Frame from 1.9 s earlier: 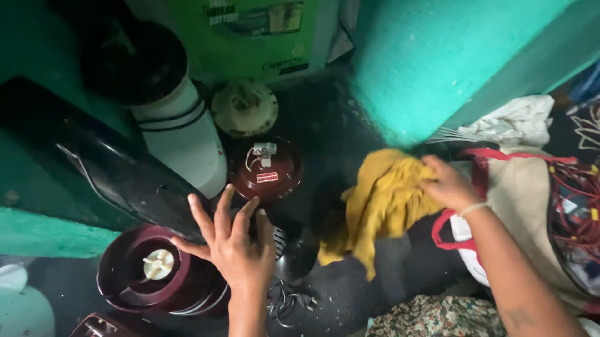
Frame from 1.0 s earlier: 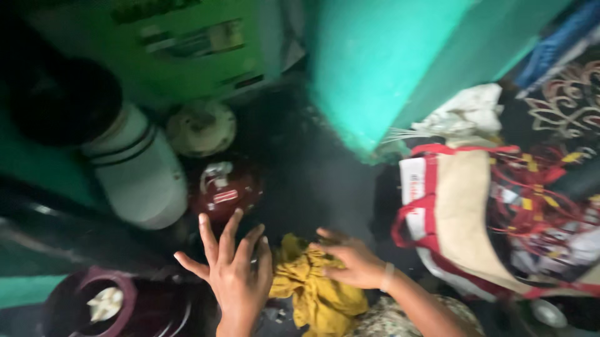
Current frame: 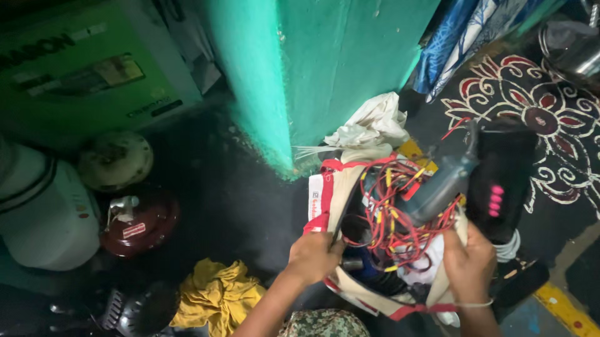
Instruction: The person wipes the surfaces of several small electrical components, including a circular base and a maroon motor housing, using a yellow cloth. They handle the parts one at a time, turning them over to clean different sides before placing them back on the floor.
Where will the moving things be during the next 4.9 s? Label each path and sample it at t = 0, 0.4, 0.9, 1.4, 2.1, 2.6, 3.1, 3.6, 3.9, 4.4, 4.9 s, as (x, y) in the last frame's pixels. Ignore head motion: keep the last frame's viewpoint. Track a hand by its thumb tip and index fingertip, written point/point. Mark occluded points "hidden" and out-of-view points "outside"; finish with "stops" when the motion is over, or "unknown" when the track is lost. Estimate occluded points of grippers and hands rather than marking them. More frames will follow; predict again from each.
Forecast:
cream and red canvas tool bag: (389, 232) (378, 235) (364, 218) (355, 202) (231, 174) (209, 135) (214, 136) (217, 143) stops
black fan column with pink buttons: (497, 197) (497, 197) (497, 197) (497, 197) (497, 197) (497, 197) (497, 197) (497, 197) (412, 172) (452, 183) (462, 177)
white cloth: (370, 126) (370, 126) (370, 126) (370, 126) (370, 126) (370, 126) (370, 126) (370, 126) (370, 126) (370, 126) (319, 188)
bundle of white cable ties: (317, 151) (317, 151) (317, 151) (317, 151) (317, 151) (317, 151) (317, 151) (317, 151) (317, 151) (317, 151) (356, 214)
left hand: (343, 243)/(330, 251) (320, 246)/(316, 258) (298, 226)/(301, 247) (282, 233)/(289, 235) (156, 162)/(171, 171) (172, 104)/(174, 111) (179, 167)/(162, 168) (207, 177)/(174, 171) (236, 214)/(217, 209) (365, 204)/(383, 159) (303, 234)/(316, 220)
right hand: (445, 225)/(448, 217) (427, 229)/(421, 230) (428, 190)/(426, 186) (418, 150)/(417, 142) (278, 89)/(284, 104) (243, 82)/(256, 94) (252, 185)/(286, 166) (286, 197)/(296, 172) (398, 190)/(427, 159) (437, 207)/(474, 191) (444, 200)/(485, 187)

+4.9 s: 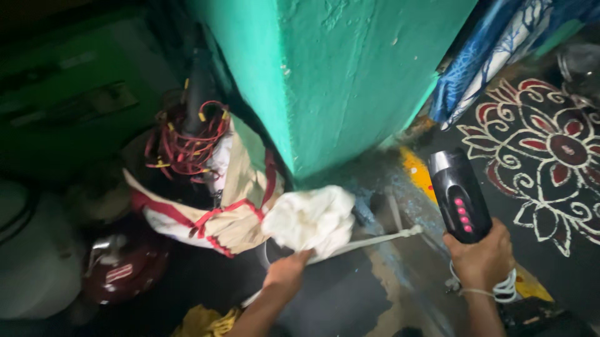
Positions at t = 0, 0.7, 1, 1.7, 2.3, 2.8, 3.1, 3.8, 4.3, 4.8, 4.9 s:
black fan column with pink buttons: (463, 213) (371, 216) stops
white cloth: (311, 220) (181, 316) outside outside outside outside outside outside (155, 300) outside outside
bundle of white cable ties: (352, 246) (193, 227) (210, 239) (293, 116) (293, 112) (235, 63) (244, 62) (251, 150) stops
left hand: (296, 267)/(310, 252) (199, 319)/(202, 303) (228, 324)/(226, 300) (172, 315)/(168, 297) (171, 310)/(169, 294) (168, 315)/(163, 300) (174, 312)/(167, 300) (167, 304)/(153, 278) (161, 334)/(141, 283) (178, 323)/(164, 296) (156, 317)/(142, 300)
right hand: (446, 234)/(489, 221) (340, 264)/(340, 260) (217, 295)/(219, 268) (299, 119)/(303, 110) (294, 112)/(294, 106) (248, 62)/(238, 54) (259, 75)/(256, 68) outside/(206, 268) (302, 238)/(288, 230) (235, 271)/(233, 260) (230, 263)/(236, 246)

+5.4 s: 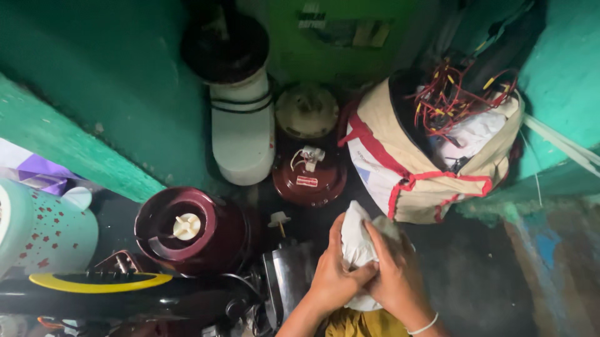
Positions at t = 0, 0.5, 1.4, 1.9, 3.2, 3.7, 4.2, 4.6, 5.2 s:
yellow cloth: (364, 324) (364, 324) (364, 324) (364, 324) (364, 324) (352, 313) (371, 290) (446, 274) (450, 279)
black fan stand with yellow trim and motor: (127, 298) (127, 298) (127, 298) (127, 298) (127, 298) (127, 298) (127, 298) (131, 298) (185, 237)
white cloth: (364, 251) (424, 221) (341, 249) (302, 269) outside outside (462, 18) (470, 42) (470, 42)
left hand: (376, 263)/(345, 212) (408, 290)/(381, 232) (355, 249)/(344, 228) (327, 227)/(336, 210) (341, 210)/(321, 189) (251, 211)/(235, 196) (59, 287)/outside (83, 278)/(21, 312) (246, 298)/(153, 272)
right hand: (365, 264)/(369, 222) (424, 237)/(454, 235) (366, 278)/(365, 235) (358, 260)/(361, 250) (453, 22)/(459, 15) (365, 302)/(364, 253) (426, 264)/(413, 237) (510, 245)/(489, 224) (499, 241)/(484, 223)

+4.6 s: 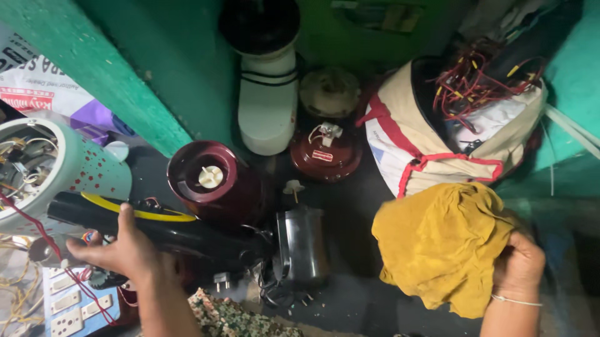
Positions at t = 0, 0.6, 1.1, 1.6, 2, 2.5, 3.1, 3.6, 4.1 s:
yellow cloth: (445, 245) (447, 246) (388, 251) (373, 254) (391, 251) (373, 234) (378, 241) (377, 231) (373, 251)
black fan stand with yellow trim and motor: (164, 234) (220, 180) (271, 136) (247, 142) (262, 145) (269, 139) (272, 142) (267, 141) (281, 140)
left hand: (128, 209)/(78, 228) (268, 235)/(192, 204) (327, 220)/(319, 205) (324, 204)/(315, 199) (332, 208)/(325, 200) (334, 210)/(325, 204) (337, 213)/(327, 202) (336, 212)/(328, 201) (248, 149)/(268, 123)
right hand: (511, 233)/(494, 213) (501, 228)/(489, 211) (404, 238)/(403, 223) (336, 274)/(342, 246) (395, 220)/(398, 211) (370, 218)/(375, 198) (373, 225)/(379, 210) (359, 224)/(366, 206) (367, 254)/(372, 239)

